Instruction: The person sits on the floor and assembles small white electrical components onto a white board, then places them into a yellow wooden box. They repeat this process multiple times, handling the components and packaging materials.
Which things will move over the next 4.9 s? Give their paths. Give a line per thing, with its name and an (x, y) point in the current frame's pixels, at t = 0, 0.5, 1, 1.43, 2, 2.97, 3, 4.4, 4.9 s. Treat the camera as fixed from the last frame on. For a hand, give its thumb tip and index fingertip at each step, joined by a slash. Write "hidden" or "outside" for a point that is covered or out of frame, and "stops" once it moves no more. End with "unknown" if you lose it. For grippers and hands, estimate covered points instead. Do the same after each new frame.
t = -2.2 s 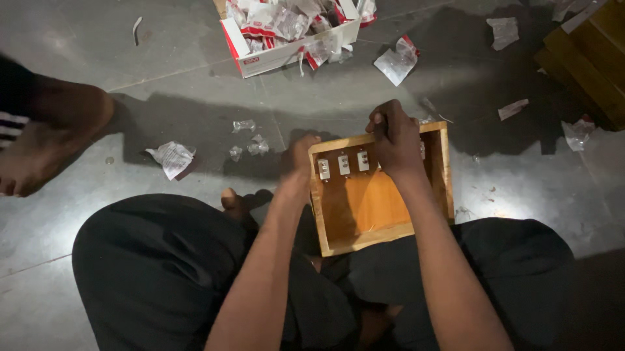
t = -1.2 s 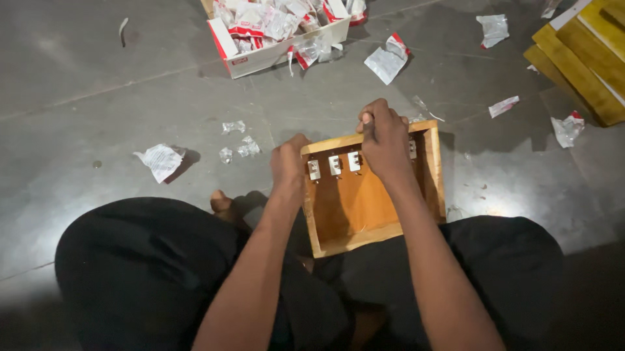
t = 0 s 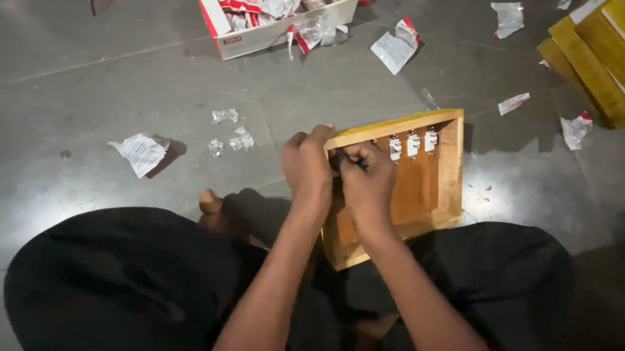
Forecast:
right hand: (345, 160)/(340, 156) (341, 158)/(347, 155) (350, 169)/(350, 156) (349, 178)/(344, 156) (349, 175)/(345, 155) (351, 183)/(346, 153) (351, 183)/(346, 153) (348, 187)/(340, 151) (342, 179)/(340, 153)

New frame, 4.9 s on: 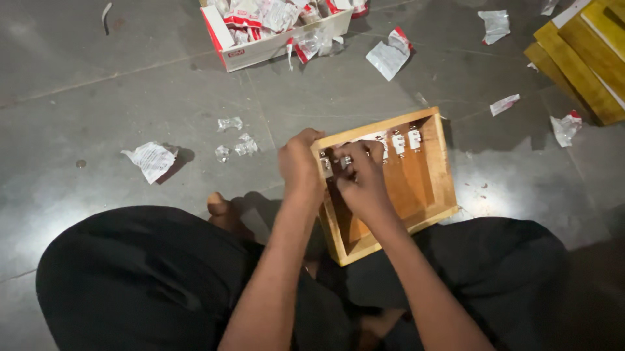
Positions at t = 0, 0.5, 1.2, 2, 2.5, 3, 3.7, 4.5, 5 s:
yellow wooden switchboard box with white panel: (384, 183) (355, 185) (395, 191) (358, 165) (348, 151) (321, 135) (354, 186) (349, 173) (329, 154)
left hand: (314, 133)/(323, 140) (271, 143)/(286, 137) (364, 196)/(374, 188) (346, 186)/(352, 181) (349, 188)/(346, 173) (296, 172)/(297, 150) (326, 258)/(330, 212) (314, 212)/(324, 186) (316, 153)/(317, 155)
right hand: (342, 178)/(339, 152) (352, 244)/(361, 212) (449, 42)/(435, 58) (375, 223)/(387, 199) (360, 190)/(369, 179) (329, 188)/(332, 169) (425, 143)/(436, 132) (394, 152)/(390, 141) (381, 148)/(382, 142)

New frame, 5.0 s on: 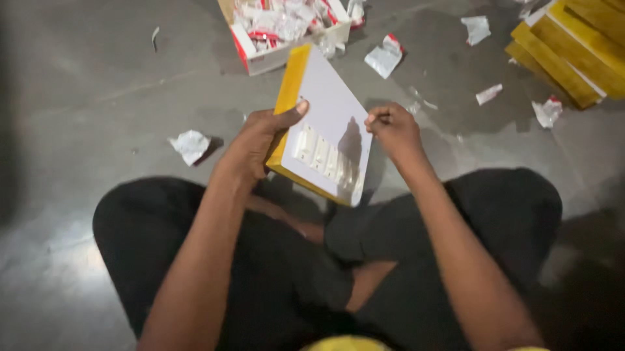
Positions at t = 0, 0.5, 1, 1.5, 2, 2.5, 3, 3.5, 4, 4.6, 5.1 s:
yellow wooden switchboard box with white panel: (322, 127) (327, 125) (335, 129) (337, 130) (336, 130) (341, 127) (341, 128) (347, 131) (350, 125) (357, 122) (356, 122)
left hand: (304, 114)/(309, 124) (306, 105)/(314, 118) (322, 122)/(323, 124) (321, 117)/(326, 118) (322, 118)/(327, 118) (326, 121)/(330, 120) (322, 124)/(328, 123) (320, 124)/(326, 124) (322, 122)/(326, 121) stops
right hand: (370, 127)/(371, 122) (353, 128)/(360, 129) (358, 125)/(365, 126) (359, 118)/(366, 123) (358, 119)/(365, 122) (364, 112)/(366, 94) (361, 109)/(368, 97) (357, 118)/(356, 112) (357, 116)/(367, 101) (343, 136)/(345, 127) (328, 147)/(332, 131)

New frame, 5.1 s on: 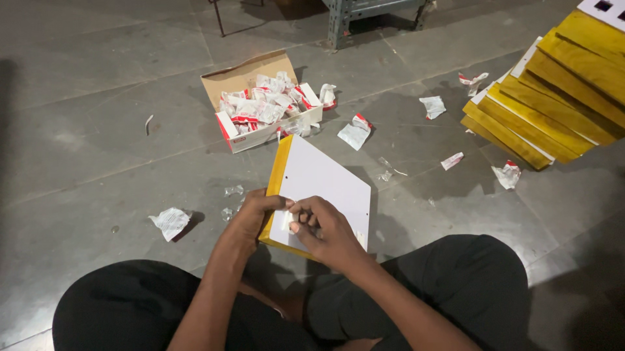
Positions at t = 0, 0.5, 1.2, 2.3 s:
right hand: (292, 227)/(294, 212) (291, 229)/(295, 214) (292, 227)/(303, 201) (358, 122)/(354, 103)

